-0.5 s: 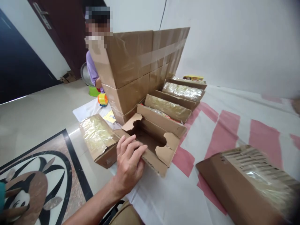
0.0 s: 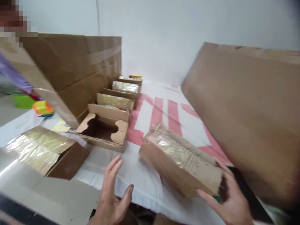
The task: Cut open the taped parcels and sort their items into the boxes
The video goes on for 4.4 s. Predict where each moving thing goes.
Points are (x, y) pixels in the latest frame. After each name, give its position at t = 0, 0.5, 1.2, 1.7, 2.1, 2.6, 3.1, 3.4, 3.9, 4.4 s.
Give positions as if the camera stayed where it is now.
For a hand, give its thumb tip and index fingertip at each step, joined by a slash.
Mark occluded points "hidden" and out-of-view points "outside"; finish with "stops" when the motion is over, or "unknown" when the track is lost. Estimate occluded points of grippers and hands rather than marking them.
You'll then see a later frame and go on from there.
left hand: (126, 184)/(120, 163) (117, 202)/(103, 173) outside/(16, 223) unknown

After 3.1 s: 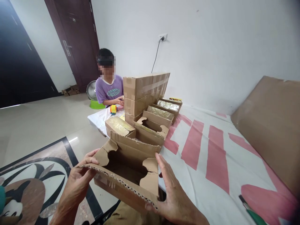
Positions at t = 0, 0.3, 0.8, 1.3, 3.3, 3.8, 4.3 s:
cardboard box with torn corrugated flaps: (124, 172) (109, 171) (79, 164) (207, 208) hidden hidden (192, 109)
left hand: (96, 164)/(97, 165) (77, 162)/(78, 164) (46, 162)/(44, 162) (149, 172)/(145, 173) (145, 167)/(138, 142) unknown
right hand: (145, 200)/(156, 154) (134, 207)/(146, 154) (146, 207)/(149, 165) outside/(232, 205) unknown

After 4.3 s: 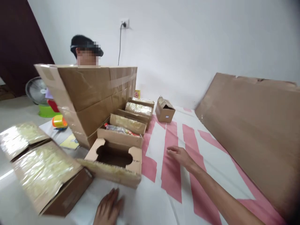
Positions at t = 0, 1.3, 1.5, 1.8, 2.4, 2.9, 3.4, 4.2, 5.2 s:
open empty cardboard box: (115, 159) (115, 155) (114, 155) (105, 166) (132, 203) (142, 213) (182, 216) (113, 154) (105, 154)
taped cardboard parcel: (52, 175) (52, 175) (52, 175) (52, 175) (52, 175) (52, 175) (52, 175) (52, 175) (55, 167)
left hand: (124, 218)/(124, 198) (105, 186)/(95, 170) (103, 188)/(94, 172) (105, 187)/(95, 170) (102, 213)/(93, 191) outside/(104, 204) outside/(135, 193) (112, 181)/(98, 159) (11, 160)/(23, 157)
right hand: (166, 149)/(164, 149) (125, 179)/(136, 152) (130, 177)/(141, 153) (126, 177)/(122, 175) outside outside/(177, 205) unknown

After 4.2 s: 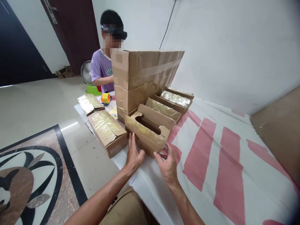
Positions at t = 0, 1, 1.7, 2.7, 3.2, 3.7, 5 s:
open empty cardboard box: (149, 131) (144, 130) (144, 130) (146, 132) (158, 123) (164, 111) (165, 117)
taped cardboard parcel: (108, 131) (109, 129) (177, 212) outside outside outside (197, 216)
left hand: (142, 152)/(133, 133) (87, 117)/(90, 118) (148, 192)/(142, 177) (151, 149)/(132, 131) (162, 137)/(147, 123) (165, 127)/(153, 114) (171, 193)/(180, 182)
right hand: (156, 151)/(163, 141) (112, 150)/(127, 131) outside outside unknown

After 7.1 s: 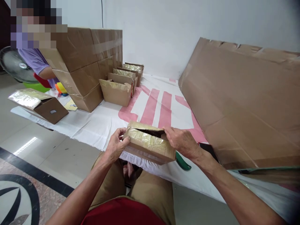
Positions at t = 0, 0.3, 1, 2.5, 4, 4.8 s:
taped cardboard parcel: (149, 142) (151, 140) (153, 148) (150, 137) (150, 137) (154, 135)
light blue pack of wipes: hidden (148, 139) (141, 139) (145, 82) (107, 100) (114, 101)
left hand: (130, 137)/(129, 132) (128, 140)/(127, 138) (130, 151)/(134, 146) (123, 87)/(116, 66) (106, 107)/(104, 100) (134, 131)/(131, 121)
right hand: (168, 132)/(165, 135) (169, 122)/(165, 123) (147, 143)/(140, 135) (161, 96)/(169, 75) (116, 97)/(115, 96) (165, 157)/(170, 137)

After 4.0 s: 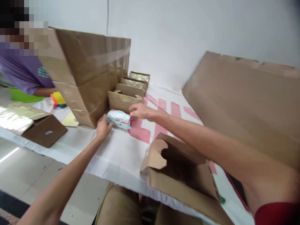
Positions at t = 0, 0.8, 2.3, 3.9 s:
taped cardboard parcel: (183, 172) (187, 170) (121, 114) (122, 112)
taped cardboard parcel: (30, 125) (30, 125) (30, 125) (67, 129)
light blue pack of wipes: (119, 119) (135, 126) hidden hidden
left hand: (114, 124)/(110, 115) (164, 168)/(154, 150) (124, 123)/(113, 117) (44, 128)/(48, 126)
right hand: (131, 115)/(129, 114) (204, 202)/(203, 170) (131, 130)/(136, 118) (65, 153)/(79, 120)

